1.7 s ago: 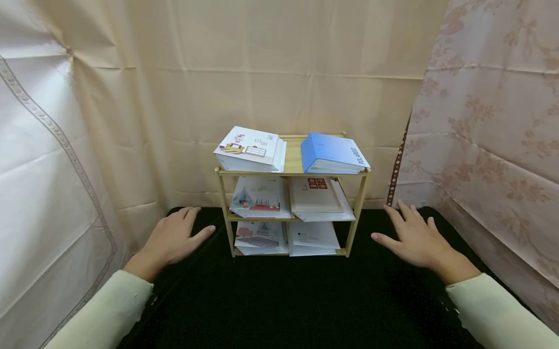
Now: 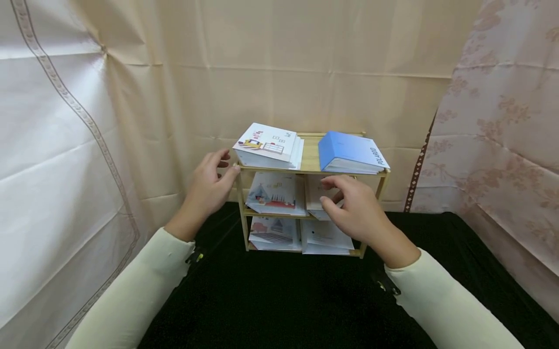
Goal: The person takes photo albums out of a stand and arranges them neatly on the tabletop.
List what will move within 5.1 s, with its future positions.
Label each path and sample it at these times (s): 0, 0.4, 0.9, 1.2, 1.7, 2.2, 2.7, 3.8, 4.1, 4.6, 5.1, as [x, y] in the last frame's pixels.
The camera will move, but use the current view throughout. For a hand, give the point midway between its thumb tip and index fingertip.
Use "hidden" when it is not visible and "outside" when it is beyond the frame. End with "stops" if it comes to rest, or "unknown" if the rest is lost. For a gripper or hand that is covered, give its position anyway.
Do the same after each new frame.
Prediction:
white photo album with furniture illustration: [268, 146] [268, 146] [268, 146] [269, 146] [270, 147] [270, 153] [270, 161] [268, 184] [268, 189] [266, 202] [264, 219]
left hand: [235, 158] [236, 148] [242, 146] [244, 147] [246, 148] [240, 156] [236, 162] [235, 190] [237, 199] [237, 212] [236, 227]
right hand: [321, 190] [302, 175] [297, 169] [295, 171] [295, 174] [300, 175] [303, 177] [299, 205] [301, 208] [297, 219] [295, 235]

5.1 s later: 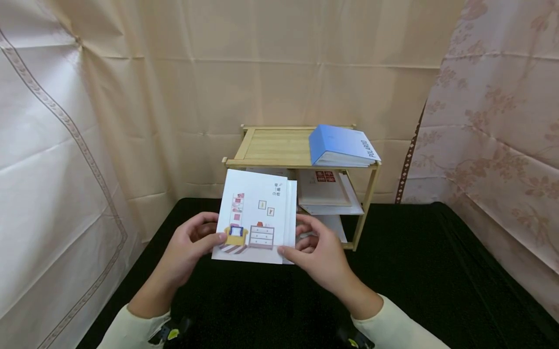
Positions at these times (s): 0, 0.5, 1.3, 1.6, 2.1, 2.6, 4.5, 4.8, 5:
white photo album with furniture illustration: [255, 216] [254, 235] [250, 262] [243, 266] [218, 267] [200, 267] [187, 277] [183, 280] [181, 281]
left hand: [227, 226] [227, 241] [224, 268] [218, 272] [192, 276] [169, 274] unknown
right hand: [287, 232] [284, 250] [277, 275] [269, 278] [241, 282] [220, 281] [200, 309] stops

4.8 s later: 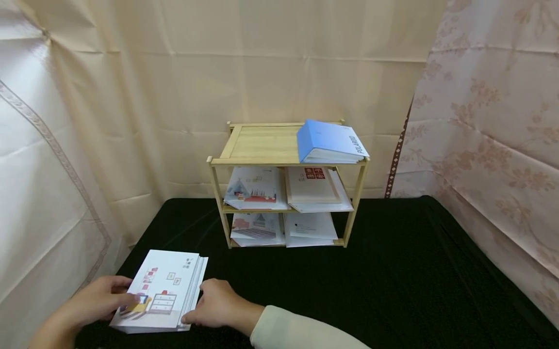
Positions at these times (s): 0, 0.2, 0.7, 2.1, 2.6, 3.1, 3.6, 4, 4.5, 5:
white photo album with furniture illustration: [162, 290] [158, 293] [158, 309] stops
left hand: [140, 292] [142, 287] [149, 273] [208, 232] [223, 222] [240, 215] [251, 208] [261, 204] [268, 196] [271, 181]
right hand: [190, 315] [190, 314] [196, 306] [253, 269] [274, 252] [290, 244] [309, 230] [320, 218] [334, 197] [347, 178]

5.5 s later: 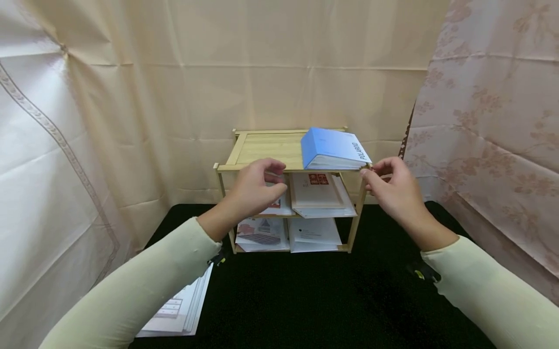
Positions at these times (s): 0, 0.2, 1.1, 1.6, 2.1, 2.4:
left hand: [286, 177] [292, 176] [310, 168] [311, 170] [311, 173] unknown
right hand: [369, 169] [371, 164] [366, 153] [363, 156] [365, 159] unknown

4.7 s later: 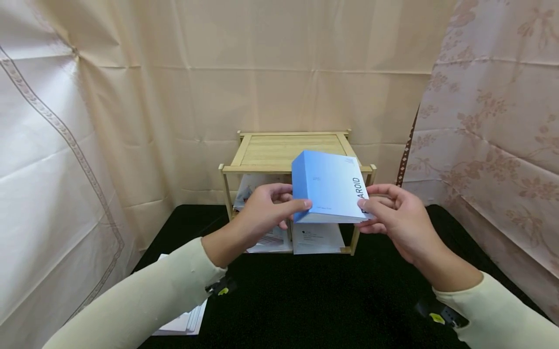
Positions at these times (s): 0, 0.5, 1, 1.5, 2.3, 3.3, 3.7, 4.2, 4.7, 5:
blue Polaroid photo album: [329, 186] [323, 193] [317, 200] [300, 213] [276, 237] [243, 267] [240, 276] [239, 283] [236, 287] [236, 288]
left hand: [305, 195] [295, 201] [288, 210] [273, 223] [248, 246] [217, 276] [216, 282] [216, 290] [213, 294] [214, 297]
right hand: [362, 196] [356, 203] [350, 213] [334, 226] [305, 250] [269, 276] [265, 282] [264, 287] [262, 293] [262, 295]

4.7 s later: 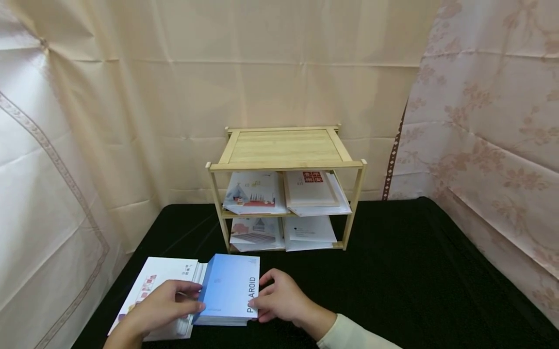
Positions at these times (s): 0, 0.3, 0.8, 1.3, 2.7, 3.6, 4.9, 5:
left hand: [204, 297] [205, 300] [205, 303] [206, 302] [248, 250] [278, 217] [293, 207] [293, 207]
right hand: [254, 293] [255, 295] [254, 298] [254, 300] [278, 259] [316, 224] [339, 210] [340, 211]

